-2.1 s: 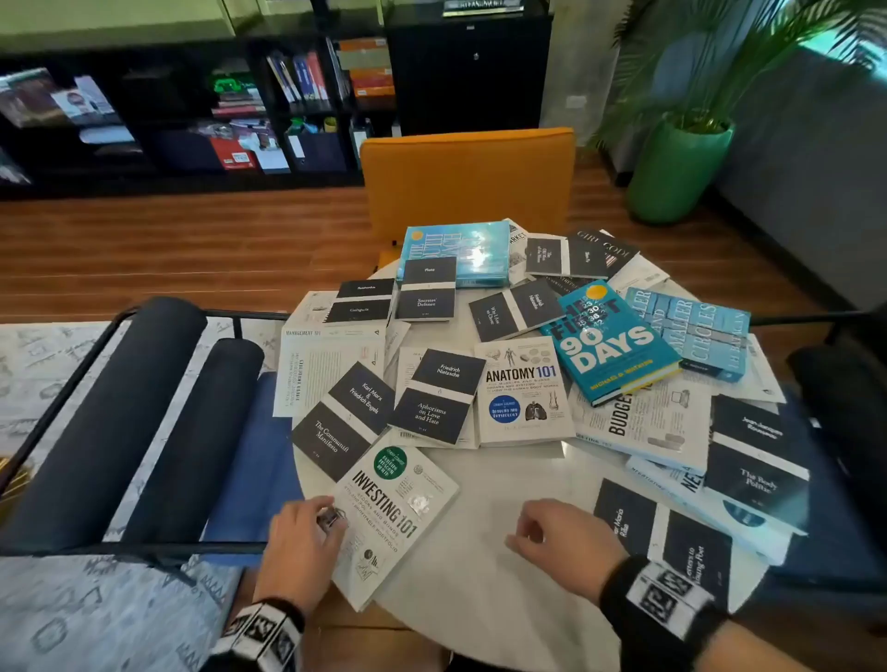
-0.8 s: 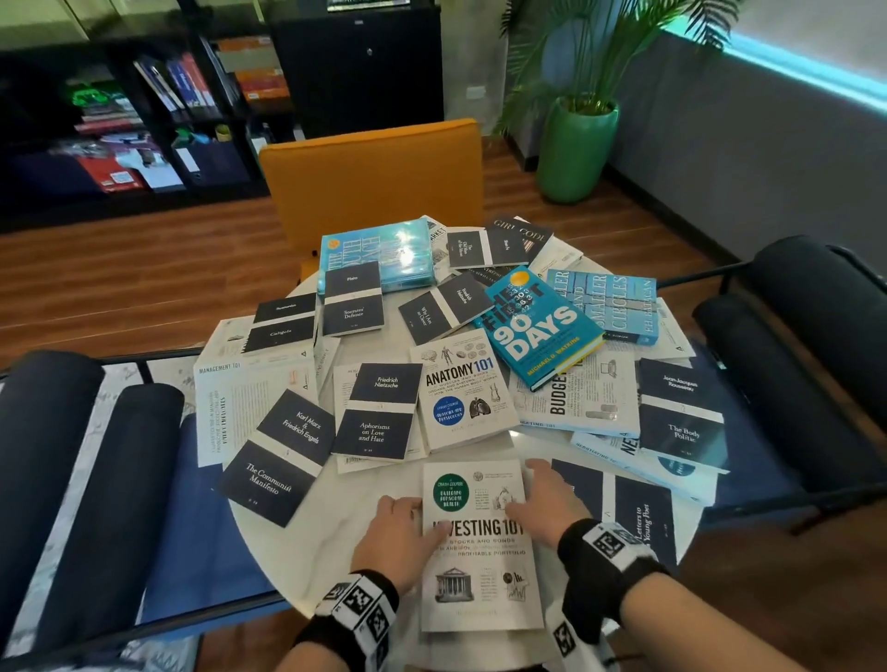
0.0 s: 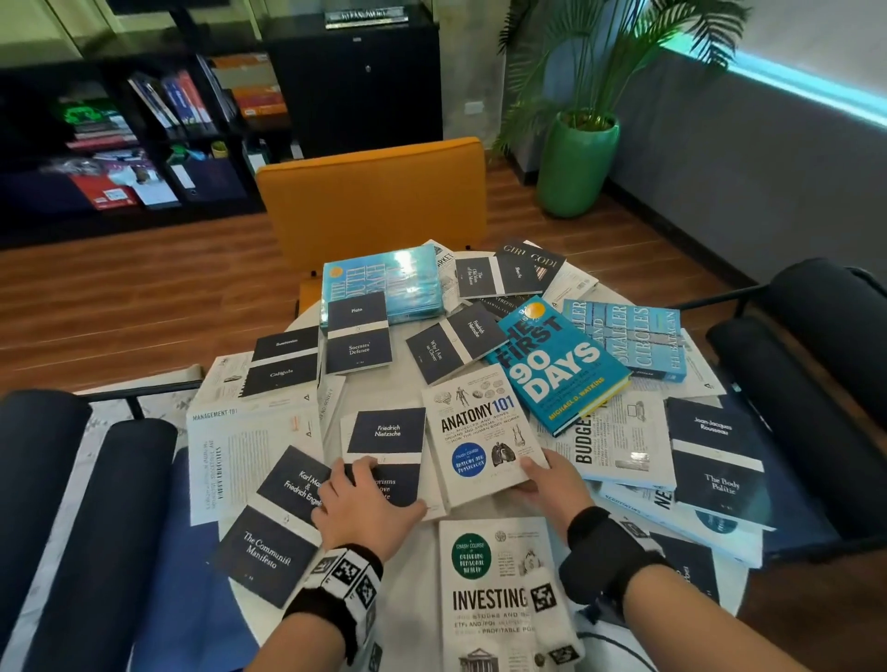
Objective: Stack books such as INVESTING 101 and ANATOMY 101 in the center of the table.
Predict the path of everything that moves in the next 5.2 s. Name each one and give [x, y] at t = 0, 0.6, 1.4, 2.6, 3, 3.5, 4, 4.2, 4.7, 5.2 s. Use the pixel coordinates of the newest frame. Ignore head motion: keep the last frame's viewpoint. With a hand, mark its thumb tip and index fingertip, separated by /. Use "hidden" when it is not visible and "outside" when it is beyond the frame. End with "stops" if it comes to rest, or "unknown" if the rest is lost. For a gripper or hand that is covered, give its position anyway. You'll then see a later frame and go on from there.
white Investing 101 book: [504, 610] [504, 610] [504, 610] [480, 624] hidden hidden hidden hidden hidden hidden
white Anatomy 101 book: [484, 434] [499, 386] [503, 505] [469, 520] [476, 535] [479, 518] [482, 511] stops
black Nietzsche Aphorisms booklet: [384, 454] [376, 490] [383, 484] stops
black Rilke Letters booklet: [686, 565] [686, 565] [686, 565] [686, 565] [686, 565] [686, 565] [681, 606] [671, 598] [713, 595] [758, 539]
left hand: [423, 501]/[372, 465] [404, 487]/[379, 470] [490, 544]/[463, 484] [464, 652]/[434, 528] [457, 632]/[429, 538] [458, 613]/[433, 529] [499, 600]/[455, 517] [603, 597]/[566, 559] [638, 578]/[583, 541] [634, 465]/[605, 461]
right hand: [523, 466]/[513, 455] [559, 426]/[545, 414] [515, 512]/[515, 495] [510, 648]/[503, 525] [519, 621]/[506, 543] [539, 590]/[511, 528] [584, 569]/[567, 513] [651, 574]/[659, 535] [684, 618]/[700, 542] [736, 489]/[772, 477]

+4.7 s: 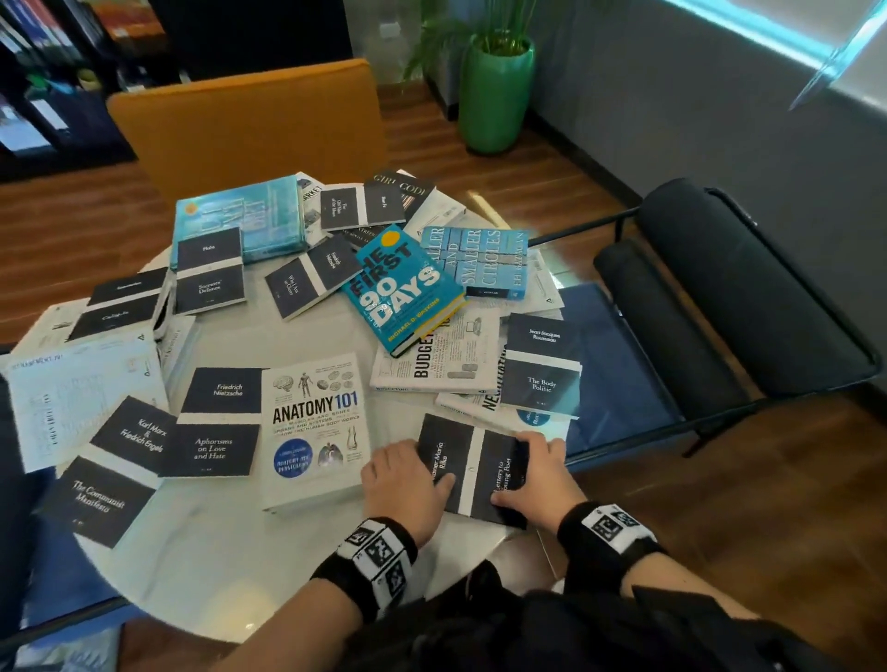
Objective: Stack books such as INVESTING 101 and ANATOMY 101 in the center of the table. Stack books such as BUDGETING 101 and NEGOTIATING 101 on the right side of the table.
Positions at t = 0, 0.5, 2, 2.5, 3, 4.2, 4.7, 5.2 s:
black Rilke Letters booklet: [473, 468] [474, 403] [178, 535] [173, 532] hidden [158, 538] stops
black Rousseau Body Politic booklet: [542, 362] [541, 361] [198, 451] [196, 455] [183, 454] stops
white Budgeting 101 book: [443, 353] [443, 353] [443, 353] [443, 353] [445, 356] [420, 378] [343, 392] [314, 410]
left hand: [451, 469]/[412, 445] [430, 368]/[410, 368] [165, 443]/[119, 444] [173, 443]/[117, 433] [363, 369]/[366, 364] [350, 379]/[351, 382] [293, 388]/[260, 363] [303, 462]/[278, 398]
right hand: [490, 498]/[516, 436] [547, 387]/[581, 374] [291, 425]/[294, 410] [334, 425]/[347, 401] [476, 375]/[500, 371] [462, 379]/[456, 373] [377, 423]/[388, 414] [319, 490]/[354, 410]

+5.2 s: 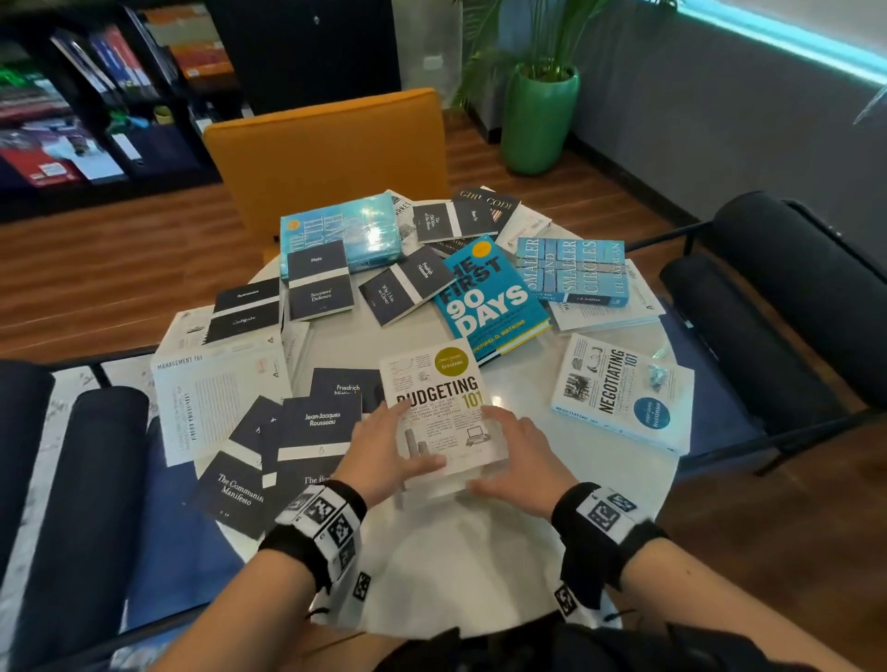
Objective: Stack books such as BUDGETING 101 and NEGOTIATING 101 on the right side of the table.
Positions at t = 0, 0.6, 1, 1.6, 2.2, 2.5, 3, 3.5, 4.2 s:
white Negotiating 101 book: [625, 391] [625, 391] [625, 391] [634, 385] [627, 379] [589, 382] [457, 396] [440, 408] [439, 413]
left hand: [443, 457]/[406, 397] [423, 497]/[401, 421] [426, 495]/[403, 430] [582, 407]/[564, 401] [582, 370]/[563, 369] [536, 342]/[527, 333] [455, 426]/[432, 393] [430, 439]/[404, 396] [428, 492]/[396, 409]
right hand: [464, 485]/[483, 409] [486, 474]/[474, 425] [503, 474]/[476, 430] [670, 423]/[674, 398] [661, 399]/[677, 374] [622, 356]/[614, 359] [487, 385]/[482, 383] [469, 427]/[475, 387] [483, 476]/[478, 400]

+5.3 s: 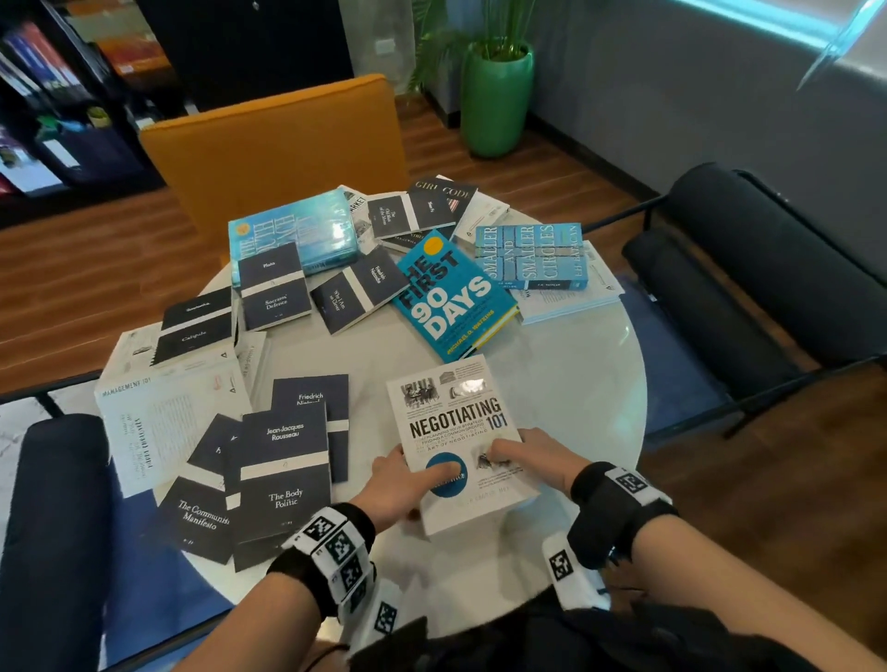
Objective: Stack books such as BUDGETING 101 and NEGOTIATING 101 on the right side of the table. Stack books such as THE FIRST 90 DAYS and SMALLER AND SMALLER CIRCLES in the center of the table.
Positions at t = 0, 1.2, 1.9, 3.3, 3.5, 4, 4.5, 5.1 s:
white Negotiating 101 book: [460, 441] [585, 364] stops
teal The First 90 Days book: [452, 296] [452, 296] [445, 298] [419, 375] [430, 374] [421, 389] stops
blue Smaller and Smaller Circles book: [529, 255] [529, 255] [529, 255] [529, 255] [529, 255] [530, 253] [520, 246] [423, 353]
left hand: [458, 467]/[448, 451] [581, 372]/[559, 382] [448, 341]/[442, 343] [408, 392]/[379, 373] [448, 324]/[438, 317] [494, 263]/[472, 282] [468, 260]/[457, 264] [402, 367]/[355, 378]
right hand: [487, 455]/[479, 450] [609, 370]/[625, 346] [493, 298]/[501, 305] [469, 352]/[477, 346] [531, 267]/[534, 284] [582, 259]/[591, 272] [558, 238]/[561, 256] [454, 341]/[462, 330]

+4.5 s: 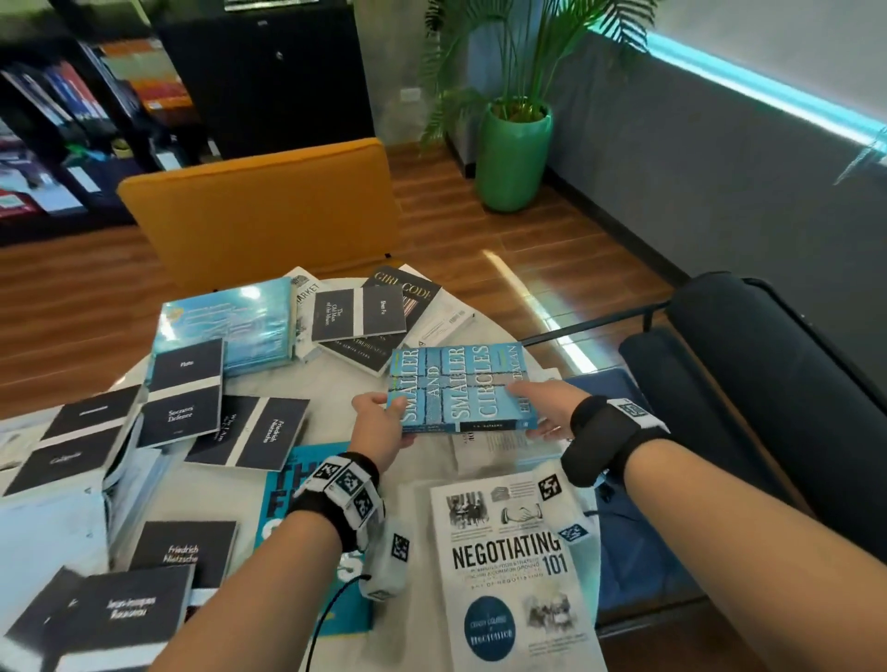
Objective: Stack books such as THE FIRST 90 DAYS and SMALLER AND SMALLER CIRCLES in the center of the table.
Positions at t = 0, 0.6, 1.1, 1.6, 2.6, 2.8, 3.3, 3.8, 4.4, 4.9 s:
blue Smaller and Smaller Circles book: [460, 387] [310, 528] [305, 555] [309, 565] stops
white Accounting 101 book: [499, 448] [499, 448] [499, 448] [512, 417] [504, 365] [491, 379] [481, 532] [495, 594] [505, 607] [513, 599]
left hand: [398, 396]/[385, 398] [280, 544]/[232, 541] [305, 517]/[279, 481] [460, 427]/[431, 387] [433, 365]/[436, 359] [401, 352]/[411, 361] [459, 527]/[440, 464] [476, 606]/[451, 531] outside/[460, 561] outside/[443, 580]
right hand: [505, 384]/[514, 398] [352, 515]/[374, 488] [395, 470]/[405, 458] [557, 440]/[580, 433] [532, 372]/[551, 365] [513, 394]/[533, 378] [530, 597]/[530, 502] [560, 657]/[540, 562] outside/[557, 585] outside/[570, 613]

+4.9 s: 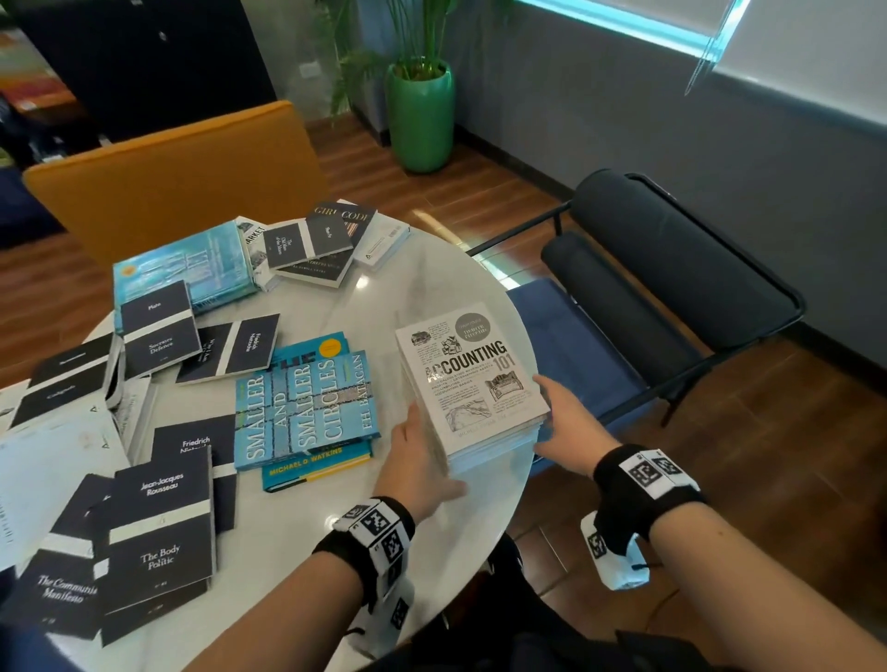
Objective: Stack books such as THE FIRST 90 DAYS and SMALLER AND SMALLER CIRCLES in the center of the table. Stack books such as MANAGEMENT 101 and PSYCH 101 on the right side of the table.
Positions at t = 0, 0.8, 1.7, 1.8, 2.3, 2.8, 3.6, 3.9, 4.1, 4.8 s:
blue Smaller and Smaller Circles book: [305, 407] [305, 407] [305, 407] [305, 407] [306, 411] [364, 404] [408, 423] stops
white Accounting 101 book: [471, 376] [460, 331] [455, 287] stops
black Plato Socrates' Defence booklet: [159, 327] [159, 327] [159, 327] [159, 327] [159, 327] [157, 325] [175, 331] [198, 335] [192, 327] [7, 406]
black Why I Am So Clever booklet: [230, 348] [230, 348] [230, 348] [230, 348] [230, 348] [230, 348] [229, 342] [243, 306] [240, 295] [74, 394]
left hand: [468, 486]/[421, 397] [455, 424]/[434, 382] [446, 372]/[436, 360] [437, 369]/[432, 365] [228, 389]/[237, 393] [184, 347]/[168, 344] [196, 345]/[138, 333] [206, 354]/[138, 344] [164, 331]/[155, 340] [35, 403]/[7, 406]
right hand: [525, 445]/[516, 388] [522, 379]/[519, 379] [509, 355]/[513, 360] [503, 371]/[501, 381] [318, 410]/[313, 392] [281, 449]/[251, 412] [252, 343]/[267, 313] [256, 279]/[261, 263] [249, 238]/[255, 222] [88, 318]/[113, 322]

